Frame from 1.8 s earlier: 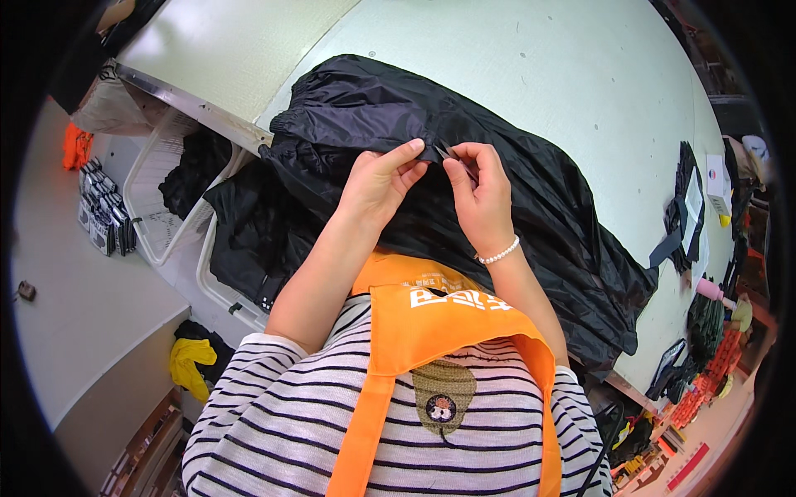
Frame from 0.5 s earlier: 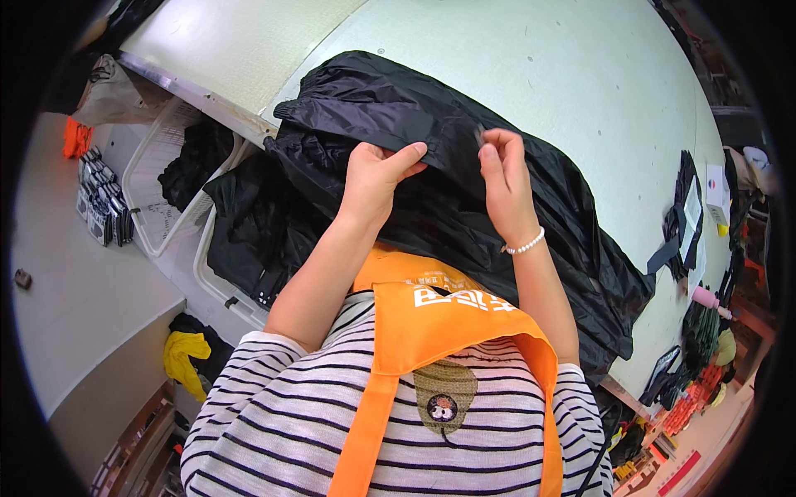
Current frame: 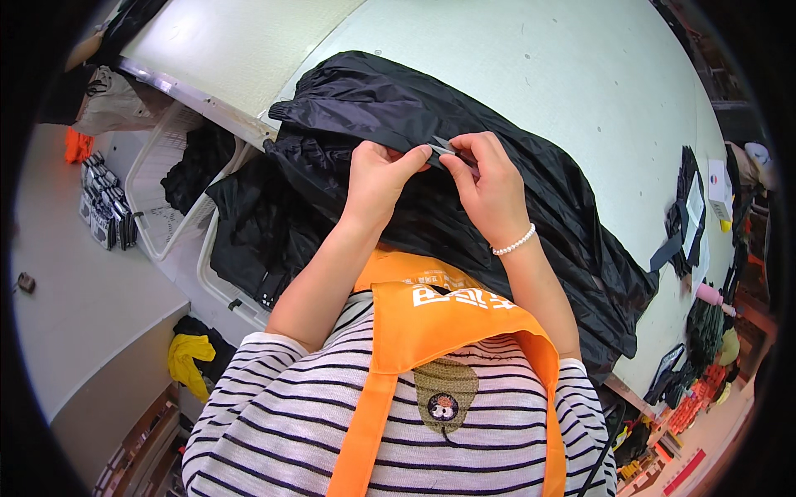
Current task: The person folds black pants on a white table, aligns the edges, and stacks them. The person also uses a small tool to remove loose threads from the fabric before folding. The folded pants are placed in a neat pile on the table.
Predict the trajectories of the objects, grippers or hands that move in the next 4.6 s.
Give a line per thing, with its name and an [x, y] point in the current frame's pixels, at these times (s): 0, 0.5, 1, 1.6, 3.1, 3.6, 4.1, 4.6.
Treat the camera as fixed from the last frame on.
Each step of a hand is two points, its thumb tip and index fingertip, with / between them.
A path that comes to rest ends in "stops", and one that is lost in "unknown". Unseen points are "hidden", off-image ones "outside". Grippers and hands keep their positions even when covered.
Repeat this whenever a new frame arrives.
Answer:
black pants: [435, 205] [471, 192] [522, 249] [549, 263] [401, 125] [422, 151] [420, 110] [414, 106]
small thread snips: [450, 150] [513, 186] [643, 332] [641, 343] stops
left hand: [427, 148]/[429, 142] [388, 112]/[389, 101] [462, 203]/[443, 171] [427, 206]/[409, 173] [300, 184]/[291, 190] [298, 162]/[266, 145] [365, 38]/[350, 35] [369, 64]/[353, 50]
right hand: [446, 159]/[460, 151] [501, 197]/[514, 185] [637, 330]/[641, 330] [631, 309]/[633, 304] [486, 35]/[480, 39] [474, 51]/[467, 52] [468, 44]/[462, 40] [478, 64]/[459, 47]

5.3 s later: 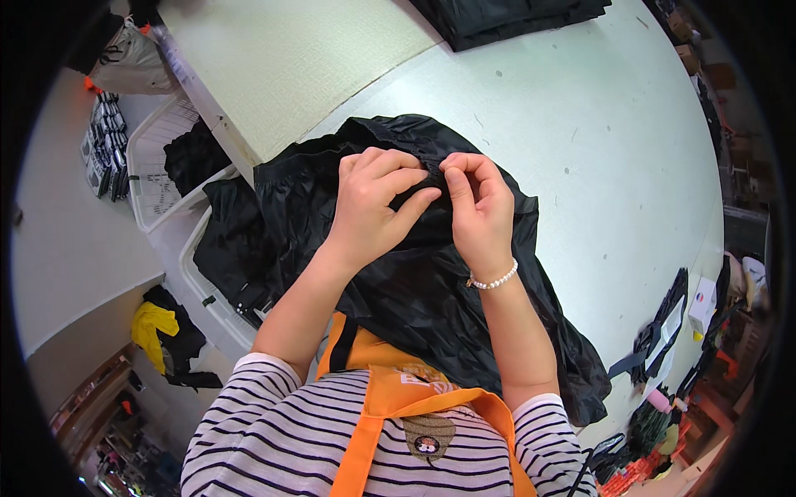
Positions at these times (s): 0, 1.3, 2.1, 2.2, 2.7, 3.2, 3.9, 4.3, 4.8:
black pants: [429, 267] [427, 275] [441, 261] [439, 262] [441, 322] [460, 335] [481, 342] [483, 291] [437, 273]
left hand: [428, 195]/[420, 181] [433, 188]/[418, 148] [333, 170]/[319, 159] [327, 137]/[317, 127] [400, 219]/[405, 198] [438, 268]/[439, 255] [459, 271]/[469, 254] [395, 218]/[393, 194] [375, 178]/[365, 159]
right hand: [446, 169]/[448, 168] [491, 172]/[504, 155] [525, 255]/[542, 234] [524, 260]/[542, 238] [423, 241]/[425, 217] [460, 242]/[470, 228] [496, 255]/[496, 256] [605, 366]/[604, 359] [568, 425]/[573, 425]

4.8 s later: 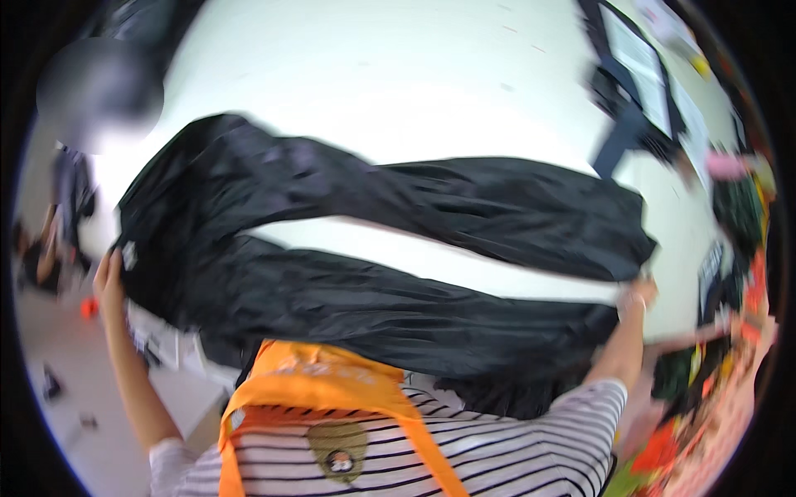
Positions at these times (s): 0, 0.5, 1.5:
black pants: [280, 242] [224, 262] [170, 298]
small thread snips: [648, 273] [525, 225] [139, 251]
left hand: [131, 236]/[133, 229] [150, 263]/[152, 252] [144, 261]/[146, 252]
right hand: [646, 290]/[653, 285] [549, 230]/[525, 206] [137, 248]/[141, 243]

